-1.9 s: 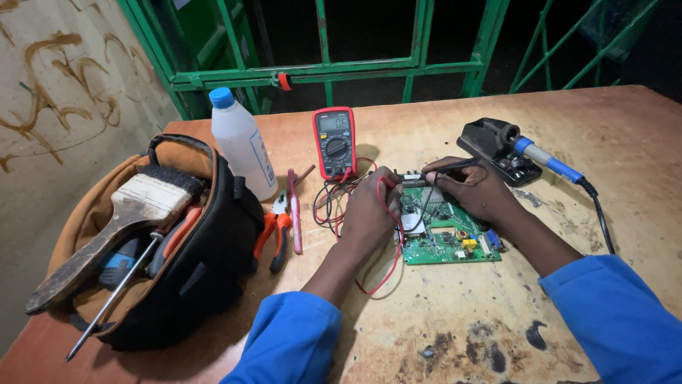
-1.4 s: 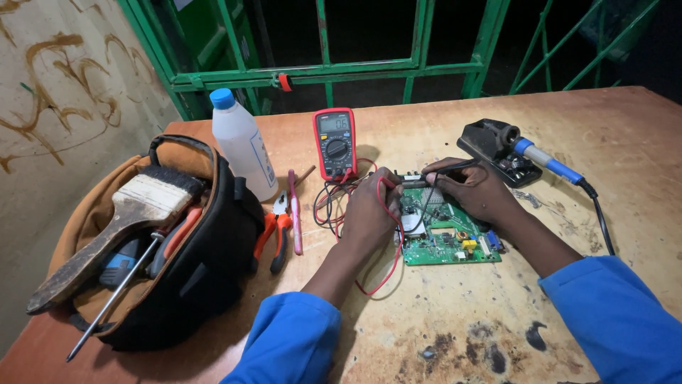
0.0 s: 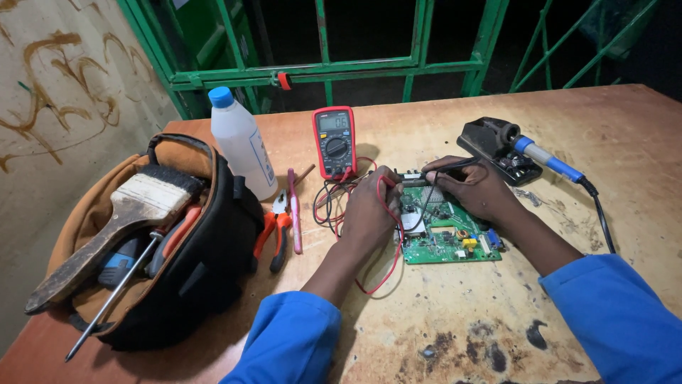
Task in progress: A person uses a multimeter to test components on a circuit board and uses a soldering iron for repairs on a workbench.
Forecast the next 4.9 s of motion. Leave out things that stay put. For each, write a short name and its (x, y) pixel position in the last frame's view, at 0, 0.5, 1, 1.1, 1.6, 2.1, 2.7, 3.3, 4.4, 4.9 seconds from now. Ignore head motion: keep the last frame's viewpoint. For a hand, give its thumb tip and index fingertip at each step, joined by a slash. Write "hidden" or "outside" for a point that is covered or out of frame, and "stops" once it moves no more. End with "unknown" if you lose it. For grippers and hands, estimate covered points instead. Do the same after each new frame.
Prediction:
black multimeter probe: (453, 166) (453, 166) (456, 164) (455, 166) (447, 179) stops
right hand: (429, 176)/(423, 170) (429, 173)/(424, 169) (433, 174)/(426, 170) (433, 182)/(430, 180) (427, 203)/(425, 199) (427, 196)/(423, 196) stops

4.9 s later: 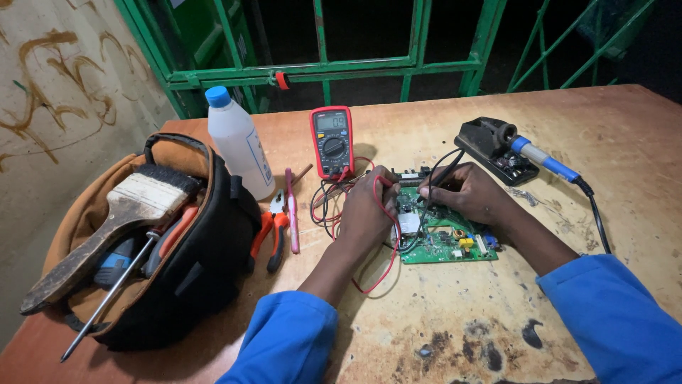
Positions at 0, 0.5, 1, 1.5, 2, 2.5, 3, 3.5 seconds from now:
black multimeter probe: (441, 176) (441, 176) (440, 176) (440, 175) (440, 175) (440, 175) (434, 169) (430, 167)
red multimeter probe: (385, 181) (384, 181) (384, 181) (385, 180) (385, 180) (385, 179) (387, 184) (401, 189)
left hand: (397, 187)/(396, 185) (398, 188)/(396, 186) (398, 189)/(394, 185) (399, 187)/(394, 182) (397, 187)/(394, 183) (397, 188)/(394, 184) (401, 190)/(398, 186) (387, 204)/(400, 188)

